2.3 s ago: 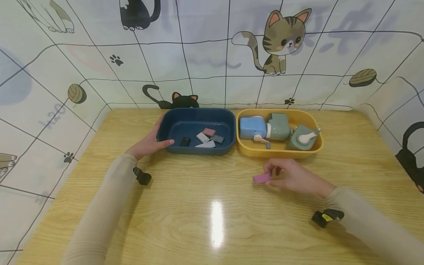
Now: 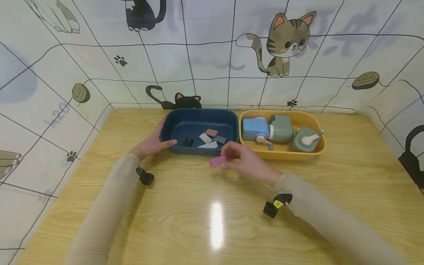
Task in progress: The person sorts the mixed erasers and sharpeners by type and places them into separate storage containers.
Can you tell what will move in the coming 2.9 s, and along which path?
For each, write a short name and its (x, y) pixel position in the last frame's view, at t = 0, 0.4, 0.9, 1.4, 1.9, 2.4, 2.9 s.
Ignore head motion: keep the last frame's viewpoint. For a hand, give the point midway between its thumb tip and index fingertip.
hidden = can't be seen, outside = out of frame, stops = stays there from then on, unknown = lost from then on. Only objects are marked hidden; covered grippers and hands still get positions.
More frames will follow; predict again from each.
magenta eraser: (218, 160) (206, 155) (200, 148) (194, 136) (182, 129) stops
right hand: (224, 161) (213, 154) (205, 147) (199, 135) (194, 123) (199, 137) (213, 147)

